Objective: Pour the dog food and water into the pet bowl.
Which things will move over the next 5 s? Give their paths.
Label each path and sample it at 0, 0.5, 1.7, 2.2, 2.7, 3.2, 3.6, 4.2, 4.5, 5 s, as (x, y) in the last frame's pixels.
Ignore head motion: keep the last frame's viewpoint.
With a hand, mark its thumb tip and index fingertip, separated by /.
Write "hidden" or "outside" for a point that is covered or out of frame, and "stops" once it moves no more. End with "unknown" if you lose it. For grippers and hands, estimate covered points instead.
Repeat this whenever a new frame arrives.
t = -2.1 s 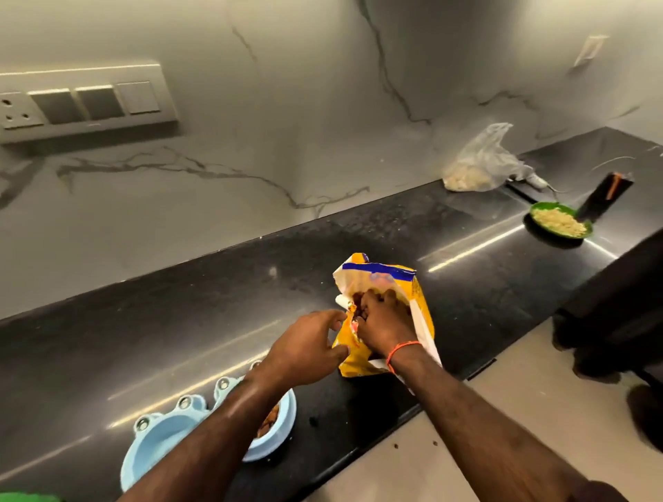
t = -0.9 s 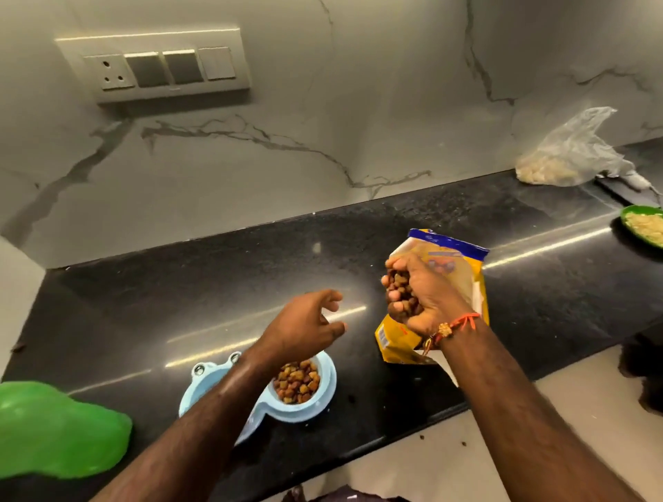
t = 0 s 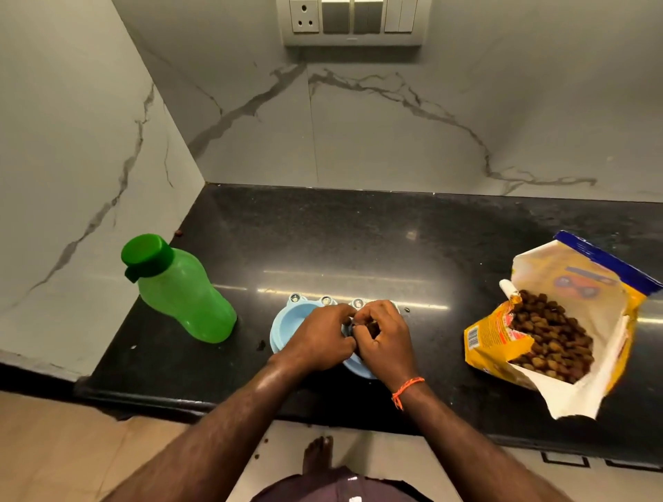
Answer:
green plastic water bottle: (186, 293) (186, 293) (186, 309) (196, 309) (212, 273) (234, 267) (237, 273) (247, 280) (251, 280) (284, 277)
dark green bottle cap: (146, 255) (146, 255) (144, 262) (147, 254) (159, 234) (179, 231) (183, 242) (190, 249) (188, 250) (156, 213)
left hand: (349, 338)/(360, 327) (345, 336)/(348, 307) (157, 267)/(150, 232) (161, 239)/(153, 239) (168, 249)/(186, 214) (165, 186)/(157, 217) (182, 201)/(174, 229) (188, 209)/(184, 237) (209, 292)/(223, 226) (137, 174)/(148, 226)
right hand: (363, 326)/(358, 322) (372, 329)/(361, 333) (164, 329)/(172, 250) (175, 332)/(179, 254) (189, 308)/(200, 220) (218, 304)/(223, 212) (222, 311)/(227, 219) (233, 316)/(237, 229) (235, 318)/(239, 231) (270, 315)/(266, 232)

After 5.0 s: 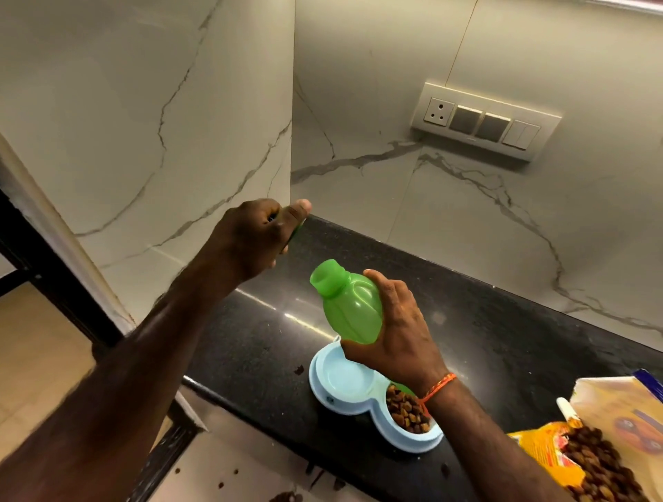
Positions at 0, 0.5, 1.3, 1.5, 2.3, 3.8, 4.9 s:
green plastic water bottle: (360, 316) (425, 367) (457, 380) (456, 379) (458, 372) (474, 371) (477, 367)
dark green bottle cap: (292, 228) (315, 293) (331, 309) (330, 307) (322, 310) (329, 315) (332, 319)
left hand: (304, 197)/(285, 236) (340, 277)/(312, 292) (355, 298)/(328, 304) (353, 295)/(326, 301) (344, 298)/(319, 300) (352, 303)/(326, 304) (355, 308)/(329, 307)
right hand: (344, 346)/(365, 272) (407, 399)/(412, 320) (429, 414)/(419, 333) (428, 414)/(417, 333) (426, 411)/(413, 327) (440, 411)/(426, 326) (440, 404)/(426, 318)

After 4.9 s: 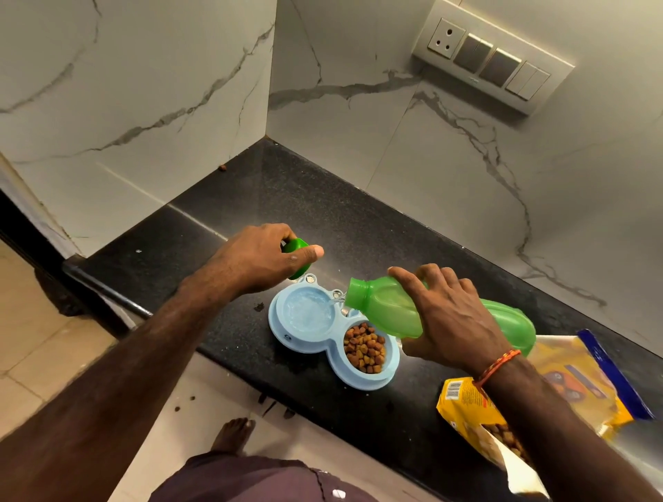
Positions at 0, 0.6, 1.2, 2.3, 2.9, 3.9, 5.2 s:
green plastic water bottle: (437, 316) (379, 304) (349, 292) (293, 250) (286, 253) (211, 203) (210, 203)
dark green bottle cap: (297, 256) (352, 232) (390, 227) (312, 167) (292, 165) (219, 149) (201, 136)
left hand: (323, 246)/(296, 243) (387, 240)/(350, 223) (376, 258)/(421, 252) (330, 199)/(334, 169) (296, 209)/(346, 189) (218, 174)/(236, 149) (298, 358)/(310, 276)
right hand: (395, 347)/(395, 265) (364, 332)/(393, 253) (333, 302)/(389, 224) (258, 250)/(326, 191) (258, 247)/(328, 190) (313, 308)/(387, 266) (334, 372)/(396, 327)

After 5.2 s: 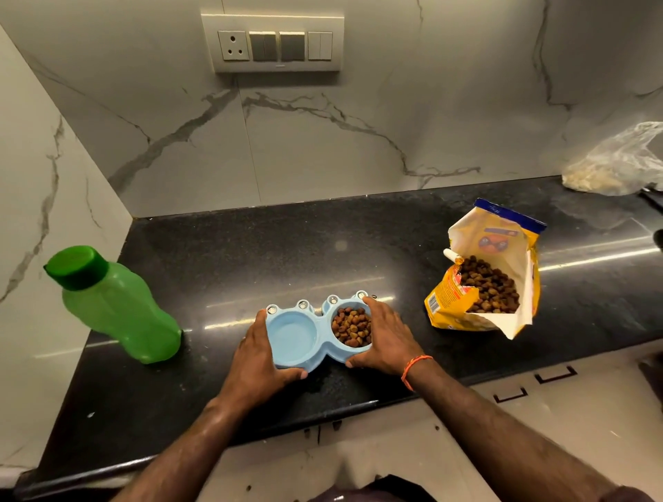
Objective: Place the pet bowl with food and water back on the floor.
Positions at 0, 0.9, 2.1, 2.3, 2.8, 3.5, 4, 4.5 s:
light blue double pet bowl: (322, 332) (317, 314) outside hidden hidden hidden hidden outside
left hand: (311, 377)/(270, 307) (296, 358)/(236, 281) unknown
right hand: (345, 364)/(363, 292) (346, 345)/(367, 277) outside outside unknown

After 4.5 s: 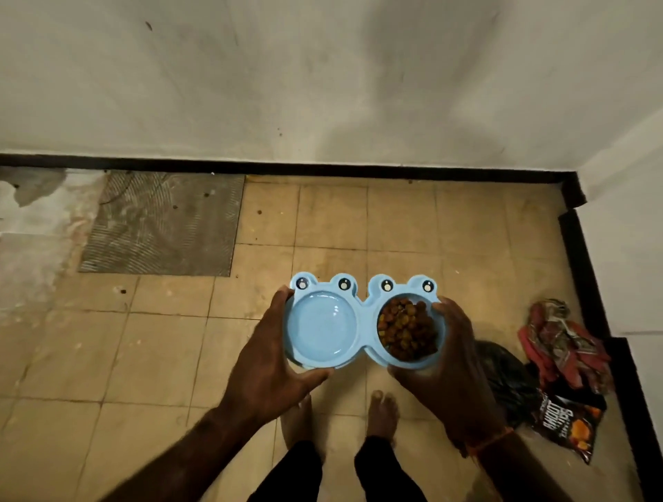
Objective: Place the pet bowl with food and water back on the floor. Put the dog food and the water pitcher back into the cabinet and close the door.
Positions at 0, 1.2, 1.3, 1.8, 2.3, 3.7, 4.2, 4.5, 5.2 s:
light blue double pet bowl: (364, 324) (349, 295) (349, 294) (353, 292) (353, 292) hidden hidden hidden hidden
left hand: (336, 376)/(286, 286) (337, 314)/(318, 282) (334, 314)/(318, 283) (346, 311)/(323, 277) (355, 299)/(326, 235) unknown
right hand: (387, 372)/(431, 303) (358, 314)/(375, 291) (358, 314)/(375, 291) (355, 313)/(376, 284) (383, 297)/(413, 249) unknown

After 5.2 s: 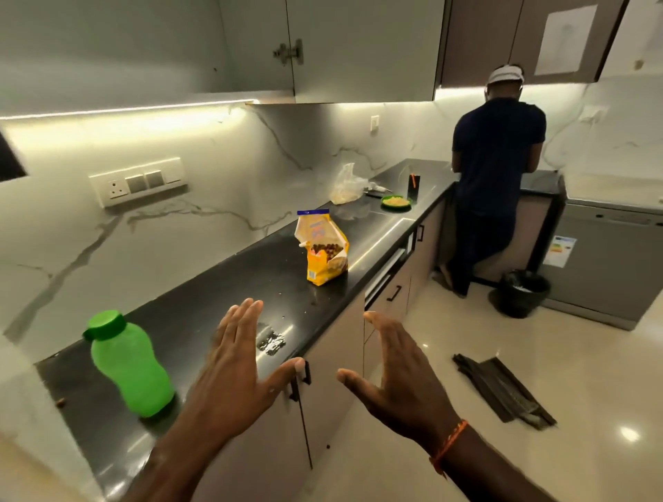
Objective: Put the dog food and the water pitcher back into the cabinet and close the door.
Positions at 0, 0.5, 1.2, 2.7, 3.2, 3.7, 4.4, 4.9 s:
yellow dog food bag: (323, 248) (323, 248) (323, 248) (291, 185) (262, 115) (227, 33) (216, 49) (225, 45)
left hand: (300, 360)/(256, 295) (327, 283)/(288, 245) (323, 255)/(293, 233) (299, 202)/(274, 192) unknown
right hand: (339, 371)/(366, 309) (339, 292)/(358, 256) (330, 249)/(339, 226) (303, 202)/(302, 172) unknown

